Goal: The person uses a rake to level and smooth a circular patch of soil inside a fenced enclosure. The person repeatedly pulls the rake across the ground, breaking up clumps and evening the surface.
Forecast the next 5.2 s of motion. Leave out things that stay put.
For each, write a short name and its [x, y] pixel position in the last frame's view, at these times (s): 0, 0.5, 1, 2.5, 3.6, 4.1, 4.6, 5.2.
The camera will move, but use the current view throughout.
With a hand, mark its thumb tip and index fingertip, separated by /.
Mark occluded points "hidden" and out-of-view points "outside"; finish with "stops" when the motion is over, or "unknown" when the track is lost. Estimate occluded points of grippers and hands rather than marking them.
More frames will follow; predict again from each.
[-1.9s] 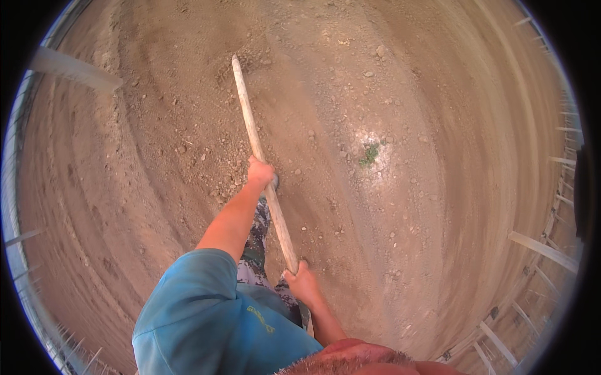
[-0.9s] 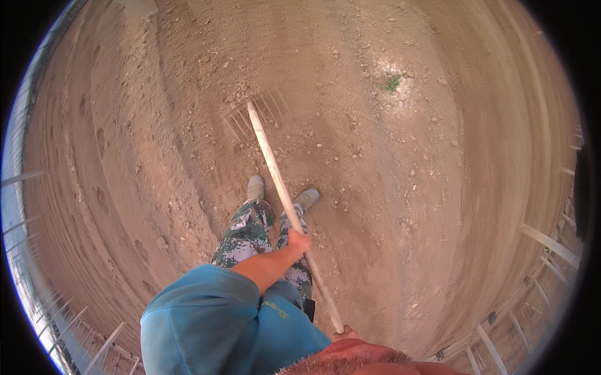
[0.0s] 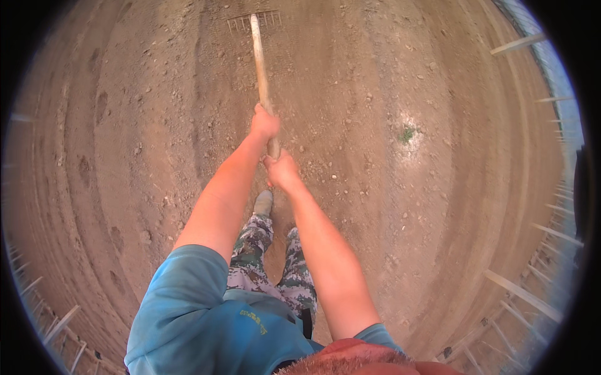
wooden-handled rake: [261, 73] [272, 178] [286, 269] [232, 157] [266, 284] [276, 308] [304, 341] [310, 309]
left hand: [277, 118]/[259, 105] [279, 200]/[261, 185] [305, 295]/[292, 291] [243, 180]/[225, 166] [274, 291]/[260, 280] [282, 310]/[265, 300] [311, 340]/[299, 336] [309, 305]/[302, 300]
right hand: [267, 161]/[274, 161] [287, 300]/[298, 288] [320, 367]/[323, 361] [245, 289]/[260, 271] [290, 363]/[296, 350] [296, 374]/[302, 364] outside [328, 366]/[329, 360]

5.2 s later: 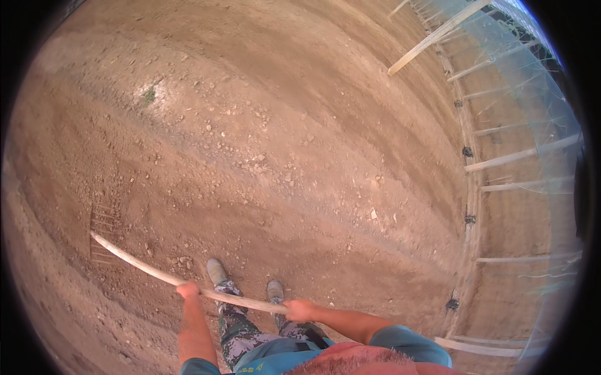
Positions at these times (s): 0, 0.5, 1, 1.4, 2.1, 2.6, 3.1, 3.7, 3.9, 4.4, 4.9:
wooden-handled rake: [171, 279] [102, 224] [196, 267] [274, 290] [148, 195] [119, 148] [180, 201] [293, 269] [295, 271] [288, 279] [294, 285]
left hand: [195, 280]/[189, 283] [134, 234]/[124, 238] [220, 271]/[205, 275] [304, 293]/[299, 296] [172, 206]/[170, 208] [157, 161]/[150, 165] [215, 212]/[202, 217] [300, 271]/[294, 274] [303, 275]/[295, 277] [298, 279]/[287, 281] [291, 280]/[287, 282]
right hand: [290, 319]/[288, 311] [156, 267]/[163, 264] [299, 320]/[303, 310] [387, 328]/[388, 322] [239, 252]/[241, 244] [155, 172]/[162, 179] [267, 257]/[275, 255] [374, 307]/[375, 304] [375, 316]/[376, 312] [370, 328]/[371, 322] [370, 331]/[369, 324]

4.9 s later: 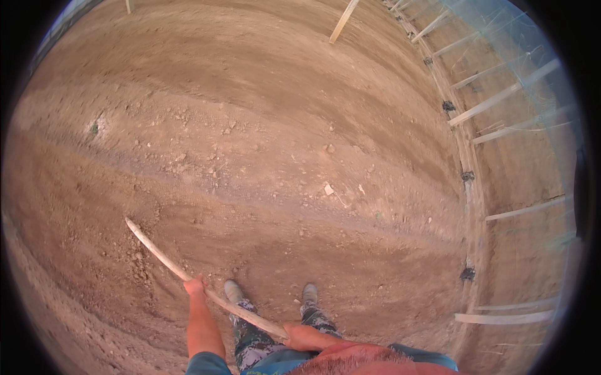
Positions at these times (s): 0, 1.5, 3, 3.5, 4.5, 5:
wooden-handled rake: [184, 277] [142, 281] [292, 332] [147, 356] [281, 342] [347, 326]
left hand: [201, 273]/[199, 276] [166, 278]/[160, 283] [325, 324]/[316, 330] [177, 349]/[166, 352] [293, 332]/[284, 341] [380, 313]/[372, 320]
right hand: [287, 341]/[289, 330] [233, 316]/[232, 304] [408, 332]/[409, 327] outside/[214, 374] [387, 340]/[382, 332] [448, 307]/[448, 301]

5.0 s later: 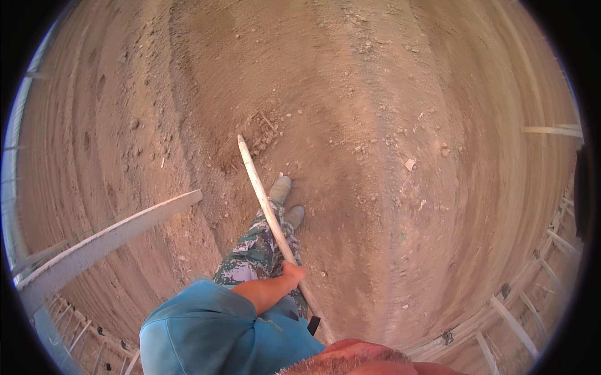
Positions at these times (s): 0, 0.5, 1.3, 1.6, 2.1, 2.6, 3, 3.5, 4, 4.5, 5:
wooden-handled rake: [275, 227] [260, 111] [304, 222] [320, 265] [339, 185] [361, 69] [353, 143] [345, 261] [346, 306] [308, 260] [234, 234]
left hand: [303, 263]/[289, 260] [277, 145]/[265, 141] [309, 232]/[297, 221] [336, 292]/[330, 290] [342, 215]/[340, 218] [367, 105]/[364, 107] [354, 165]/[343, 155] [343, 267]/[334, 261] [358, 330]/[352, 328] [323, 268]/[323, 270] [258, 236]/[254, 236]
right hand: [332, 352]/[339, 349] [293, 240]/[302, 232] [329, 329]/[334, 321] [344, 364]/[348, 360] [361, 305]/[363, 299] [372, 142]/[372, 145] [367, 256]/[371, 255] [350, 349]/[353, 343] outside [355, 336]/[358, 333] [303, 315]/[311, 309]

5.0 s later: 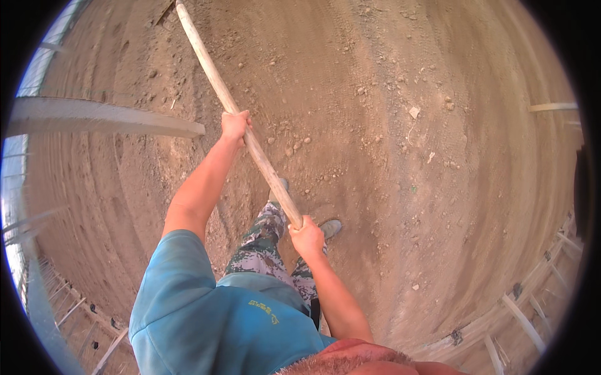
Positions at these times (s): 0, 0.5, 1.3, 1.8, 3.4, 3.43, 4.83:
wooden-handled rake: [224, 95] [260, 134] [281, 186] [322, 272] [333, 306] [334, 306] [267, 300]
left hand: [249, 113]/[245, 115] [278, 164]/[270, 164] [299, 204]/[297, 209] [330, 296]/[325, 295] unknown
right hand: [290, 225]/[301, 222] [282, 245]/[296, 246] [315, 307]/[321, 307] [324, 367]/[330, 367] [333, 363]/[341, 360] [333, 363]/[340, 360] [246, 366]/[251, 366]

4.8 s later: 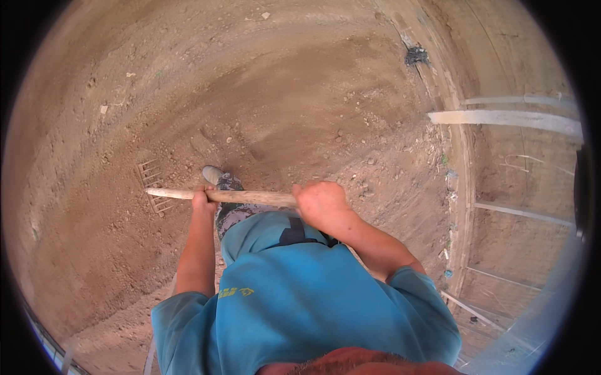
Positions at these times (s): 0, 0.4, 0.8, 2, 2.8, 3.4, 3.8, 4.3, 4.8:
wooden-handled rake: [211, 195] [248, 225] [223, 240] [266, 204] [347, 179] [329, 204] [279, 220] [194, 273] [210, 261]
left hand: [202, 184]/[207, 185] [260, 213]/[261, 214] [235, 224]/[238, 226] [272, 198]/[274, 202] [366, 200]/[365, 205] [354, 225]/[353, 229] [299, 224]/[300, 228] [198, 260]/[202, 262] [211, 246]/[214, 247]
right hand: [303, 204]/[304, 195] [330, 244]/[327, 237] [325, 274]/[322, 262] [351, 247]/[354, 240] [386, 273]/[389, 271] [380, 289]/[382, 286] [360, 272]/[362, 267] [289, 267]/[289, 260] [294, 265]/[293, 256]

